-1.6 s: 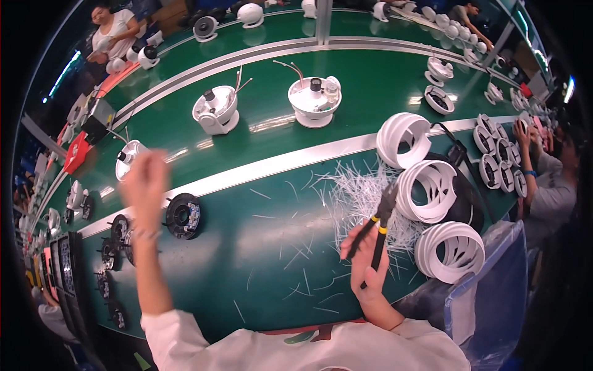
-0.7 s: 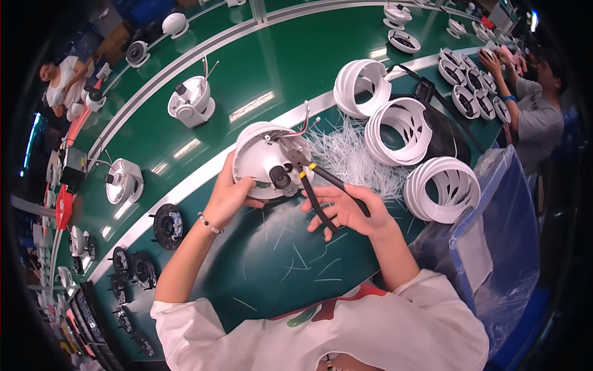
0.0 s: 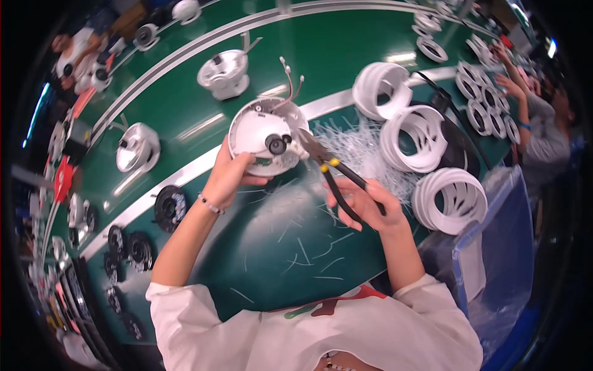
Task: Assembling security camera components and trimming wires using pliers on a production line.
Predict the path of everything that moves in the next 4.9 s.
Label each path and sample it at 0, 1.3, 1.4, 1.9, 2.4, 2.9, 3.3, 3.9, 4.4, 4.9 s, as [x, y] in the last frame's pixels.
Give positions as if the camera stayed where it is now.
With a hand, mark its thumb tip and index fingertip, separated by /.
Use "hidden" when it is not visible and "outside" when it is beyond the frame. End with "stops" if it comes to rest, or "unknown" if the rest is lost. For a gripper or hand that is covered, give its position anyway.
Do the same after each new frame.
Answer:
black and yellow cutting pliers: [330, 166] [327, 179] [331, 177] [332, 146] [180, 76] [191, 76] [198, 72] [219, 47] [135, 122] [98, 146]
white camera housing with wires: [268, 136] [204, 103] stops
white camera housing with wires: [137, 148] [154, 134] stops
left hand: [251, 158]/[247, 131] [193, 112]/[186, 110] [195, 109]/[190, 105] [240, 179]/[238, 167] [255, 244]/[256, 239] [255, 242]/[254, 234] [254, 241]/[254, 233] [255, 243]/[256, 235] [257, 238]/[257, 232] [260, 237]/[262, 230]
right hand: [369, 185]/[330, 182] [363, 197]/[322, 194] [368, 197]/[326, 194] [360, 179]/[322, 159] [205, 59]/[183, 56] [214, 54]/[193, 58] [219, 54]/[203, 55] [242, 26]/[224, 27] [153, 105]/[137, 99] [102, 126]/[96, 131]

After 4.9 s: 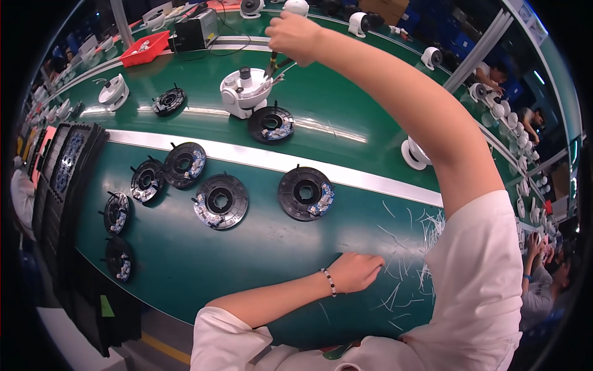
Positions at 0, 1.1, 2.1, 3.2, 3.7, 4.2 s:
black and yellow cutting pliers: [273, 61] [296, 76] [358, 101] [426, 145] [426, 154] [448, 180]
right hand: [300, 52]/[288, 48] [304, 63]/[299, 62] [381, 107]/[376, 97] [438, 156]/[438, 143] [429, 163]/[436, 151] [458, 194]/[461, 175]

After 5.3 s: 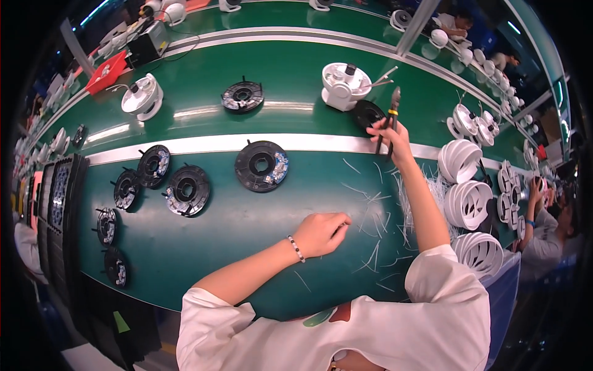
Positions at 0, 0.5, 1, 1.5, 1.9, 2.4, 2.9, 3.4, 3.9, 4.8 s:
black and yellow cutting pliers: [392, 114] [302, 190] [201, 240] [270, 108] [276, 96] [164, 208] [140, 258] [197, 41] [206, 61] [262, 18]
black round base with circuit board: [368, 115] [266, 190] [182, 245] [184, 240] stops
black round base with circuit board: [242, 96] [242, 96] [242, 96] [278, 93] [283, 97] [152, 204] [135, 233] [144, 243] stops
left hand: [344, 228]/[345, 224] [356, 275]/[361, 271] [359, 268]/[359, 264] [358, 267]/[357, 263] [359, 266]/[360, 262] [356, 265]/[355, 262] [354, 271]/[367, 263] [355, 267]/[355, 263] stops
right hand: [381, 130]/[380, 124] [306, 219]/[299, 202] [223, 247]/[204, 228] [282, 121]/[285, 109] [291, 109]/[289, 91] [187, 209]/[165, 190] [162, 253]/[144, 239] [222, 35]/[204, 28] [221, 51]/[215, 51] [292, 30]/[285, 12]

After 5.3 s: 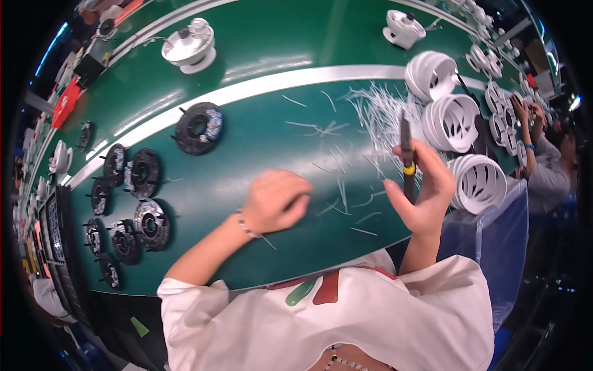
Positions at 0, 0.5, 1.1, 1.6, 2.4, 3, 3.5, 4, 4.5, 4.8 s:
black and yellow cutting pliers: [409, 169] [427, 217] [355, 252] hidden hidden hidden [383, 227] [323, 211] [329, 212] [329, 212]
left hand: [297, 196]/[303, 191] [330, 219]/[308, 168] [181, 182]/[178, 171] [311, 125]/[310, 116] [303, 137]/[309, 123] outside unknown
right hand: [386, 183]/[403, 139] [402, 239]/[412, 199] [363, 262]/[361, 230] [313, 351]/[281, 349] [309, 334]/[272, 334] [371, 344]/[341, 354] [381, 261]/[362, 237] [348, 236]/[354, 189] [336, 234]/[347, 183] [337, 228]/[347, 178]

